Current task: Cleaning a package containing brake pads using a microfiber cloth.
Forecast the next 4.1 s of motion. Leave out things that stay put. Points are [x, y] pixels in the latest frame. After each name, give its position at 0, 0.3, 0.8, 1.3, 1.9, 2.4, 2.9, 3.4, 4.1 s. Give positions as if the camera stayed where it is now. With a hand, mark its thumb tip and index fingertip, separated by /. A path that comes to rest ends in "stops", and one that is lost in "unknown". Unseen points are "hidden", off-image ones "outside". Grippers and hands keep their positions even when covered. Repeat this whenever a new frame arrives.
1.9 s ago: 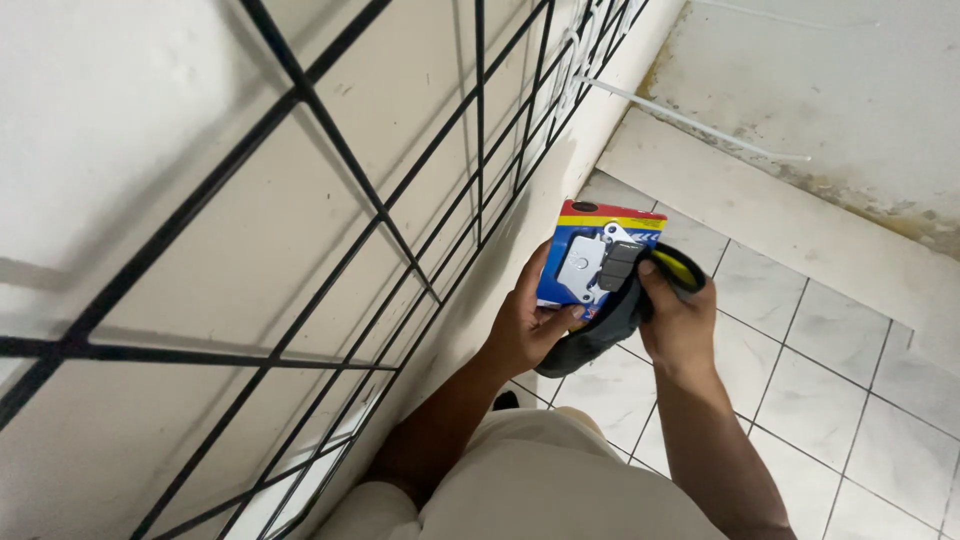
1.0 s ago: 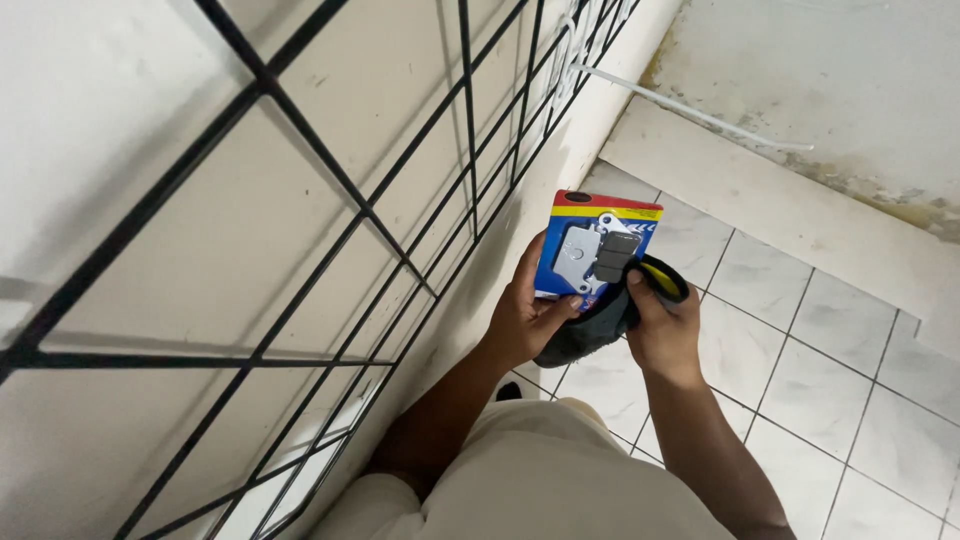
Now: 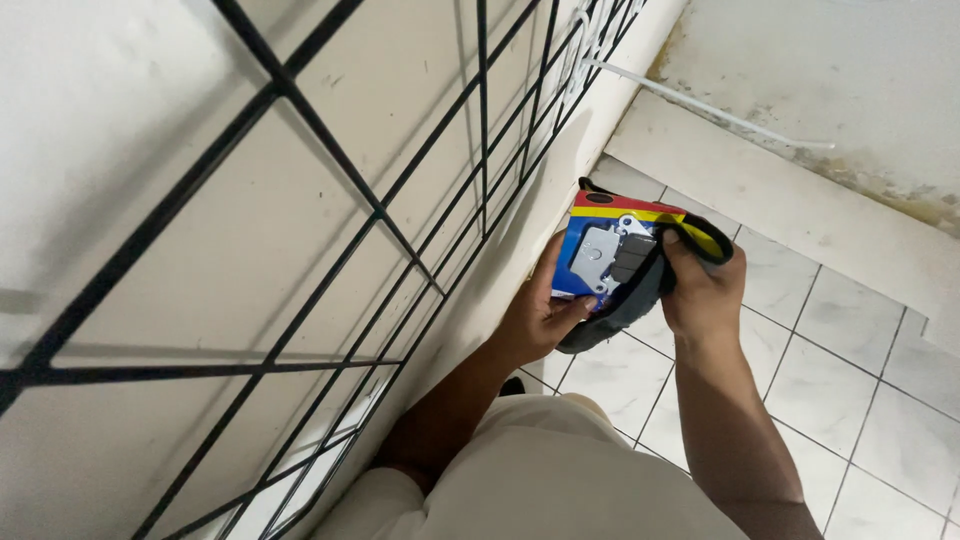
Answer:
blue brake pad package: [612, 247] [607, 251] [590, 245] [590, 252] [606, 249] [607, 240] [606, 243] [612, 246] [616, 251]
dark gray and yellow microfiber cloth: [639, 294] [637, 296] [616, 299] [622, 309] [615, 306] [615, 298] [616, 303] [624, 304] [625, 304]
left hand: [592, 304]/[566, 227] [585, 290]/[578, 214] [587, 281]/[539, 224] [578, 279]/[538, 214] [572, 277]/[548, 227] [566, 259]/[566, 238] [565, 258]/[562, 228] [574, 267]/[575, 235] [578, 269]/[582, 243]
right hand: [651, 233]/[661, 232] [652, 243]/[659, 222] [621, 259]/[629, 254] [620, 271]/[632, 257] [638, 253]/[640, 254] [633, 248]/[641, 238] [629, 256]/[645, 252] [643, 250]/[651, 255] [628, 273]/[649, 258]

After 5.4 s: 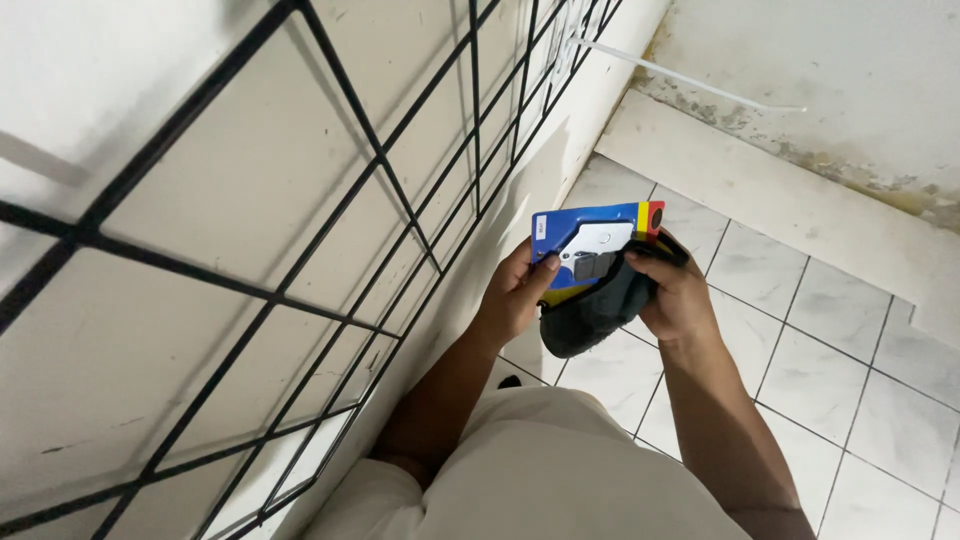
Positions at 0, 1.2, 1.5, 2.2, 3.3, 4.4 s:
dark gray and yellow microfiber cloth: [606, 305] [590, 302] [592, 295] [591, 292] [588, 298] [600, 298]
left hand: [549, 266]/[560, 237] [560, 273]/[569, 249] [562, 276]/[569, 252] [563, 278]/[570, 259] [562, 281]/[571, 261] [555, 274]/[567, 248]
right hand: [619, 261]/[637, 239] [590, 263]/[640, 181] [579, 264]/[641, 173] [597, 258]/[639, 177] [585, 265]/[643, 170] [623, 256]/[631, 205]

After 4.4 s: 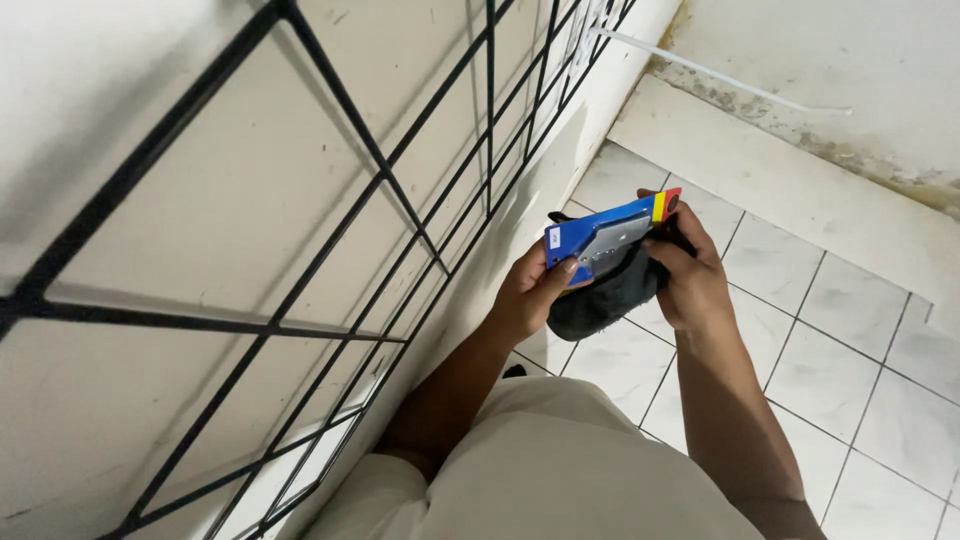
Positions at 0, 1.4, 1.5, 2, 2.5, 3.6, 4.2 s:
blue brake pad package: [610, 237] [615, 239] [613, 237] [607, 240] [603, 240] [592, 213] [598, 218]
left hand: [569, 266]/[582, 239] [576, 264]/[592, 235] [569, 262]/[583, 237] [564, 255]/[577, 239] [558, 252]/[571, 237] [564, 245]/[530, 198] [567, 241]/[558, 223]
right hand: [639, 249]/[650, 197] [621, 262]/[645, 212] [627, 259]/[647, 213] [642, 247]/[642, 218] [634, 241]/[649, 212] [604, 255]/[621, 233] [613, 261]/[663, 202]

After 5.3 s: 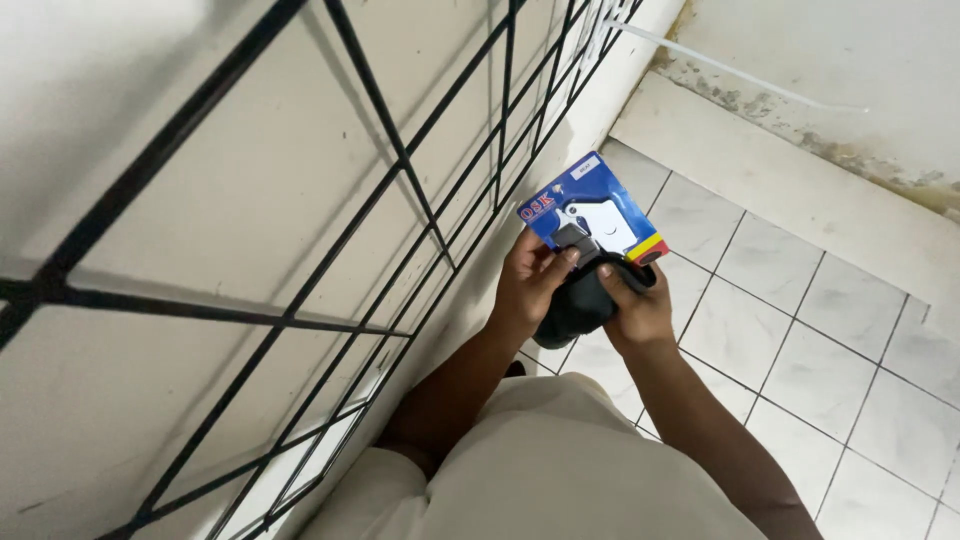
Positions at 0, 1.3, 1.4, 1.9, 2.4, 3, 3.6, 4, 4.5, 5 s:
blue brake pad package: [591, 216] [606, 239] [608, 238] [615, 245] [606, 239] [588, 224] [602, 230] [599, 223] [601, 230] [604, 230]
dark gray and yellow microfiber cloth: [585, 300] [590, 320] [597, 322] [599, 315] [592, 322] [594, 295] [592, 295] [595, 297] [603, 301] [590, 311]
left hand: [574, 254]/[573, 229] [582, 270]/[578, 241] [585, 269]/[581, 242] [593, 274]/[586, 243] [589, 272]/[582, 242] [569, 258]/[564, 233] [580, 254]/[580, 235] [590, 266]/[581, 236] stops
right hand: [596, 265]/[611, 253] [614, 313]/[616, 283] [604, 307]/[610, 276] [621, 278]/[636, 258] [613, 276]/[634, 250] [587, 277]/[613, 257] [598, 279]/[622, 245] [622, 261]/[627, 266] [622, 271]/[635, 262] [610, 286]/[624, 270]

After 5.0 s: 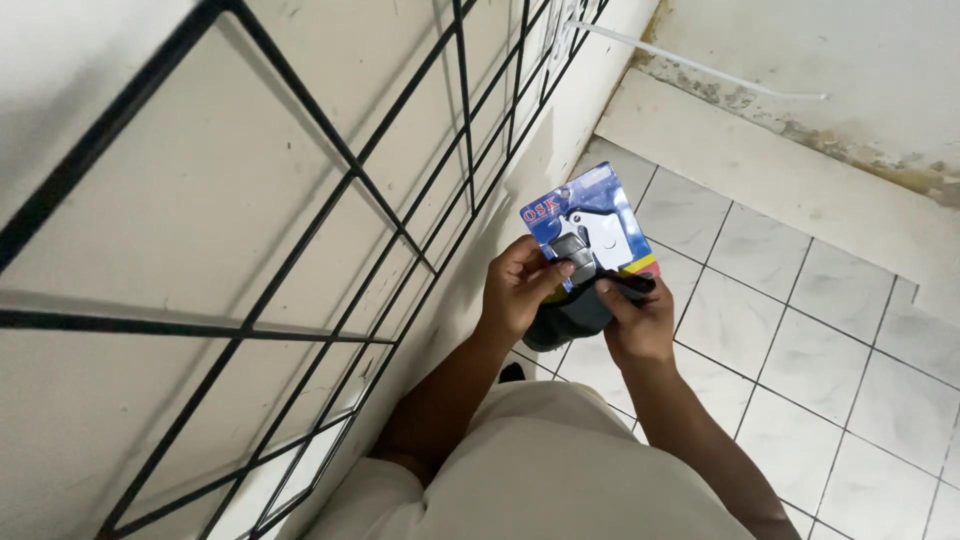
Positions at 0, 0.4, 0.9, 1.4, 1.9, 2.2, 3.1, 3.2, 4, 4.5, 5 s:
left hand: [575, 268]/[567, 247] [571, 267]/[561, 245] [572, 269]/[560, 251] [573, 271]/[562, 251] [576, 270]/[565, 248] [575, 268]/[565, 250] [580, 272]/[568, 248] [580, 272]/[569, 248] [575, 270]/[572, 239] [575, 277]/[571, 234] [563, 272]/[530, 216]
right hand: [598, 287]/[612, 270] [602, 278]/[620, 265] [591, 288]/[612, 273] [577, 291]/[597, 273] [574, 290]/[588, 267] [582, 298]/[592, 276] [602, 289]/[608, 270] [594, 290]/[609, 265] [602, 273]/[612, 257] [597, 273]/[609, 258] [610, 269]/[612, 272]

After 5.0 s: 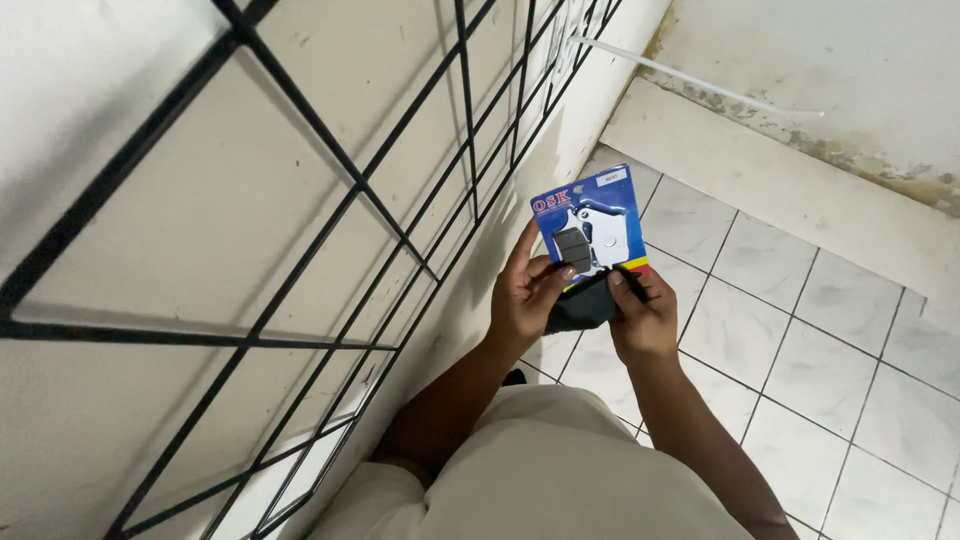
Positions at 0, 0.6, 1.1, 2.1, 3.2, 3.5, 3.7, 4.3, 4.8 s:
blue brake pad package: [590, 226] [596, 234] [599, 242] [592, 240] [592, 245] [593, 245] [601, 249] stops
dark gray and yellow microfiber cloth: [588, 301] [588, 312] [588, 318] [590, 314] [596, 308] [591, 306] [596, 310] [607, 304] [607, 307]
left hand: [567, 275]/[534, 219] [568, 273]/[543, 211] [572, 275]/[551, 210] [569, 278]/[542, 208] [564, 278]/[538, 215] [567, 276]/[543, 215] [571, 276]/[549, 212] [570, 278]/[547, 215] [572, 285]/[556, 218]
right hand: [614, 272]/[615, 275] [610, 276]/[616, 272] [606, 281]/[617, 277] [611, 282]/[613, 276] [611, 270]/[610, 262] [610, 278]/[611, 277] [627, 266]/[632, 265] [629, 256]/[637, 248] [636, 263]/[640, 263]

